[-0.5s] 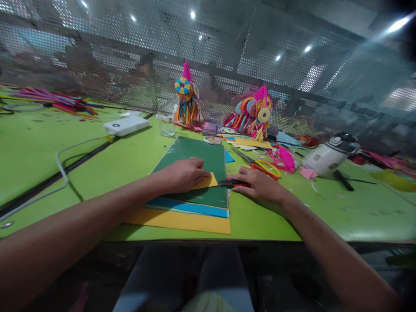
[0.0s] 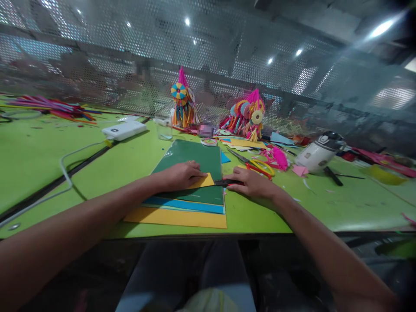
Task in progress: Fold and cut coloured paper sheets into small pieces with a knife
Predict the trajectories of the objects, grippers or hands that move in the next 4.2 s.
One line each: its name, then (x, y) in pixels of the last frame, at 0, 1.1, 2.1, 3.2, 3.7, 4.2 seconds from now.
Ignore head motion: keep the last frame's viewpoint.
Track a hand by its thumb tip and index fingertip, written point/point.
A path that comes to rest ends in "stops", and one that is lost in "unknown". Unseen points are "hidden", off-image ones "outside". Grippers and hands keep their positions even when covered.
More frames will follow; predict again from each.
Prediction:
left hand: (203, 178)/(208, 177) (203, 177)/(208, 177) (203, 178)/(209, 178) (206, 179)/(208, 180) (187, 191)/(200, 183) (189, 182)/(199, 186)
right hand: (229, 187)/(222, 180) (225, 189)/(227, 187) (224, 192)/(228, 191) (233, 189)/(230, 185) (231, 188)/(229, 184) (226, 187)/(222, 182)

